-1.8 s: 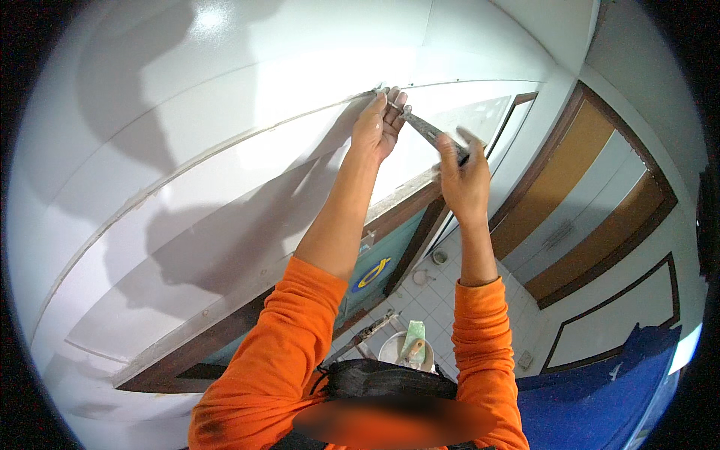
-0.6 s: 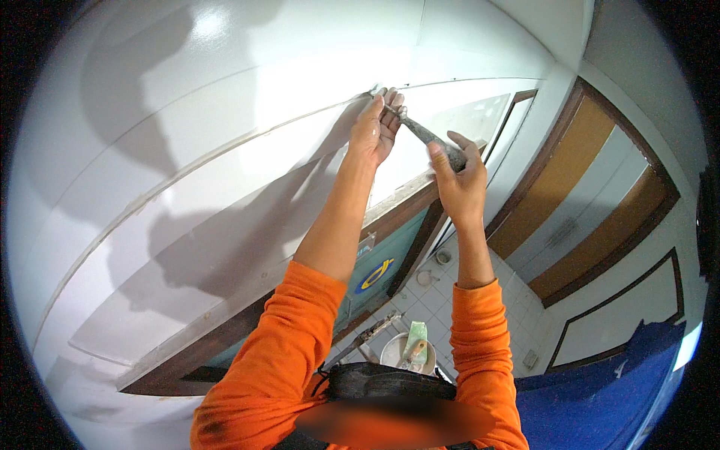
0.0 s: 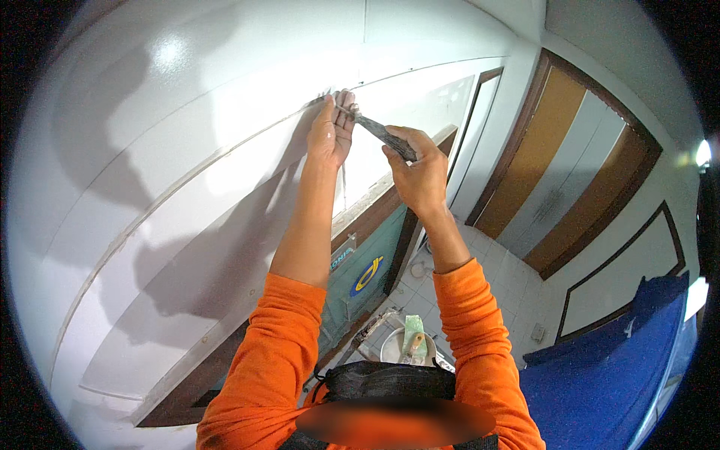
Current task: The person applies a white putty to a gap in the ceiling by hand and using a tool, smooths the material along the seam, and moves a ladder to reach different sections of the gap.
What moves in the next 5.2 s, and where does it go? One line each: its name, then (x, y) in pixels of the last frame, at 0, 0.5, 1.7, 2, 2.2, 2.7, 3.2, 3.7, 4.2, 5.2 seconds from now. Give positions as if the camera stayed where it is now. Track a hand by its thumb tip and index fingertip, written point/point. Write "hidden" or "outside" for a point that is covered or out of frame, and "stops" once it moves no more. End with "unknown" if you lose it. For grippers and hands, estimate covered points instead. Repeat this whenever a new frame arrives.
gray-handled screwdriver: (378, 130) (391, 139) (503, 291) (502, 294) (500, 297) (487, 313) (483, 313) (478, 321) (473, 332) (489, 333)
left hand: (327, 96)/(337, 94) (327, 93)/(333, 94) (323, 95)/(333, 93) (325, 97)/(327, 97) (322, 98)/(329, 96) (329, 97)/(332, 96) (326, 97)/(330, 97) (322, 100)/(327, 100) (321, 102)/(329, 102) (290, 275)/(283, 273)
right hand: (391, 150)/(393, 131) (408, 166)/(413, 147) (502, 315)/(513, 302) (501, 317)/(511, 305) (500, 316)/(512, 304) (486, 330)/(494, 322) (481, 329)/(490, 320) (475, 337)/(482, 331) (470, 347)/(477, 342) (486, 347)/(493, 342)

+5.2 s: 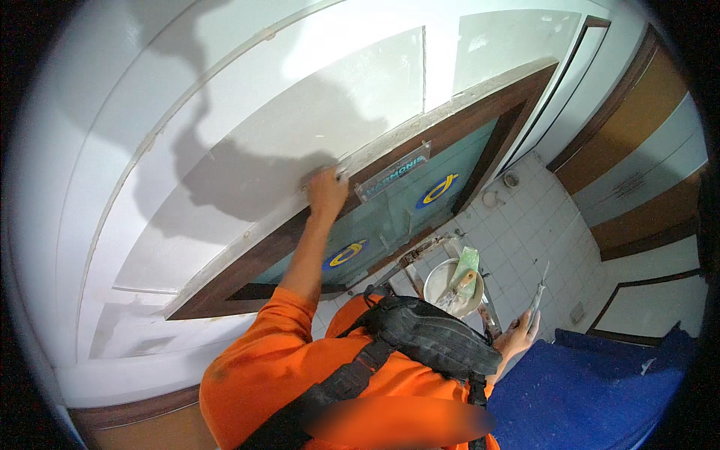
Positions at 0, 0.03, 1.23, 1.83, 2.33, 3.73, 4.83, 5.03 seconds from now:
gray-handled screwdriver: (538, 298) (538, 296) (508, 10) (507, 10) (510, 8) stops
left hand: (349, 175)/(342, 171) (343, 176)/(335, 173) (318, 180)/(313, 182) (318, 180)/(314, 183) (318, 181)/(314, 184) outside outside outside
right hand: (529, 312)/(537, 309) (529, 311)/(537, 308) (520, 15)/(522, 22) (520, 16)/(521, 22) (537, 8)/(526, 22) (534, 21)/(536, 28) stops

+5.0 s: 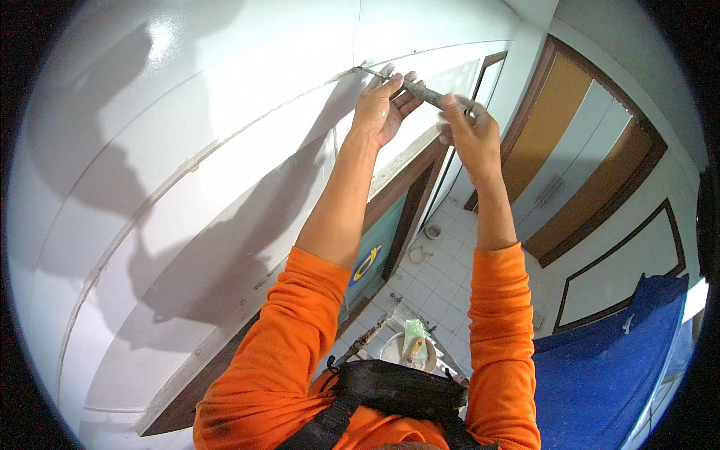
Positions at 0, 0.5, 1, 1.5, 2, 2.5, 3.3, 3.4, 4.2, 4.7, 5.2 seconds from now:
gray-handled screwdriver: (421, 93) (423, 96) (422, 100) (458, 142) (512, 322) (480, 316) (348, 351) (326, 334) (372, 172) (398, 158) (400, 153)
left hand: (400, 74)/(400, 71) (400, 77)/(398, 70) (379, 69)/(383, 73) (388, 85)/(397, 86) (282, 291)/(277, 287) (251, 300)/(242, 297) (335, 331)/(345, 325) (322, 314)/(333, 309) (372, 186)/(374, 178) (395, 163)/(396, 160) (398, 160)/(397, 158)
right hand: (445, 105)/(448, 105) (441, 103)/(443, 100) (434, 118)/(440, 104) (474, 178)/(482, 162) (517, 344)/(522, 334) (490, 338)/(495, 325) (407, 366)/(412, 355) (442, 372)/(453, 363) (454, 399)/(467, 394) (454, 401)/(466, 399) (455, 404)/(465, 401)

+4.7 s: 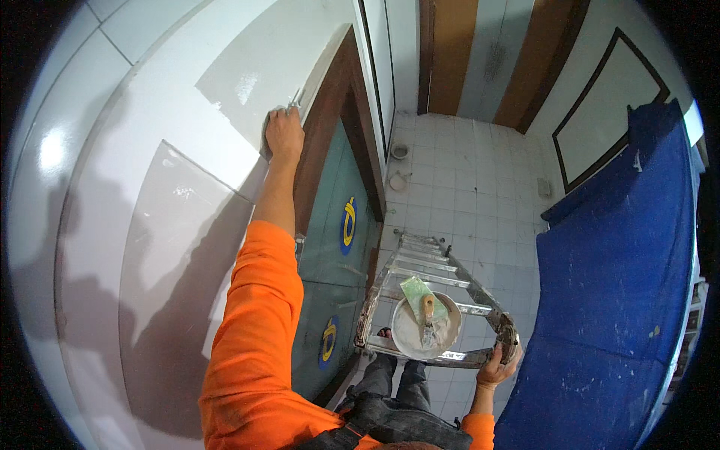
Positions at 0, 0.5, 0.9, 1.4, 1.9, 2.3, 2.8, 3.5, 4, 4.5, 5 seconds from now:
white putty tub with scrapers: (426, 325) (426, 325) (426, 325) (426, 325) (431, 315) (432, 316) (414, 324) (413, 352) (412, 344) (413, 339) (413, 347)
left hand: (291, 117)/(291, 114) (295, 112)/(294, 110) (329, 177)/(322, 172) (405, 357)/(397, 335) (406, 316)/(398, 316) (401, 311)/(395, 306) (360, 314)/(378, 307) (350, 346)/(365, 337) (358, 338)/(367, 332) (359, 332)/(370, 328) (357, 338)/(370, 331)
right hand: (502, 345)/(514, 335) (503, 347)/(514, 337) (500, 341)/(512, 332) (501, 340)/(514, 332) (501, 340)/(517, 330) (490, 347)/(488, 334) (486, 350)/(469, 342) (483, 387)/(486, 359) (473, 363)/(458, 325) (468, 364)/(450, 332) (483, 350)/(462, 320)

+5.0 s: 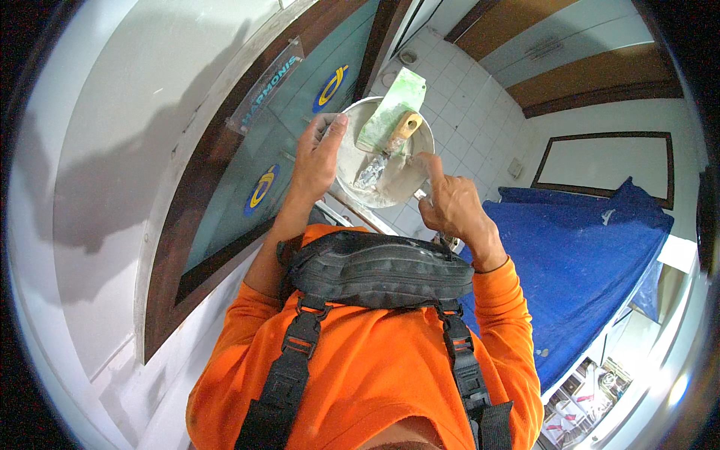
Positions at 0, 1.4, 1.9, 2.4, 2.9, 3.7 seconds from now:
left hand: (341, 119)/(349, 125) (333, 122)/(342, 127) (347, 133)/(350, 130) (346, 128)/(356, 131) (350, 139)/(356, 135) (352, 132)/(362, 140)
right hand: (431, 198)/(427, 159) (464, 190)/(487, 139) unknown

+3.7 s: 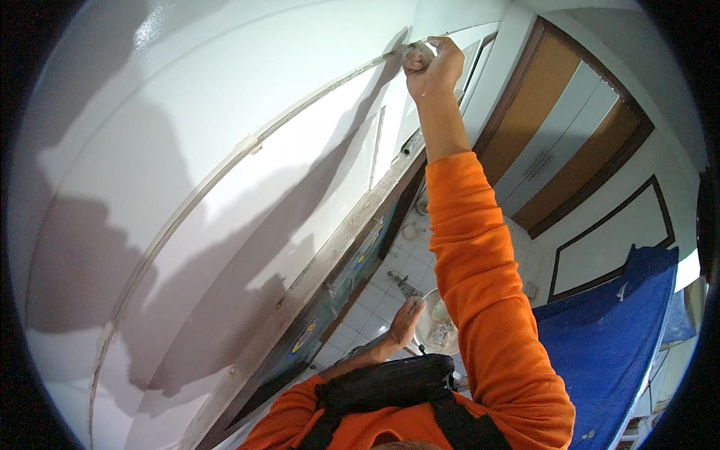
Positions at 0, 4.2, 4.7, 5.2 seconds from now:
right hand: (432, 42)/(433, 46) (259, 138)/(251, 122) (329, 159)/(344, 119) (271, 178)/(281, 107)

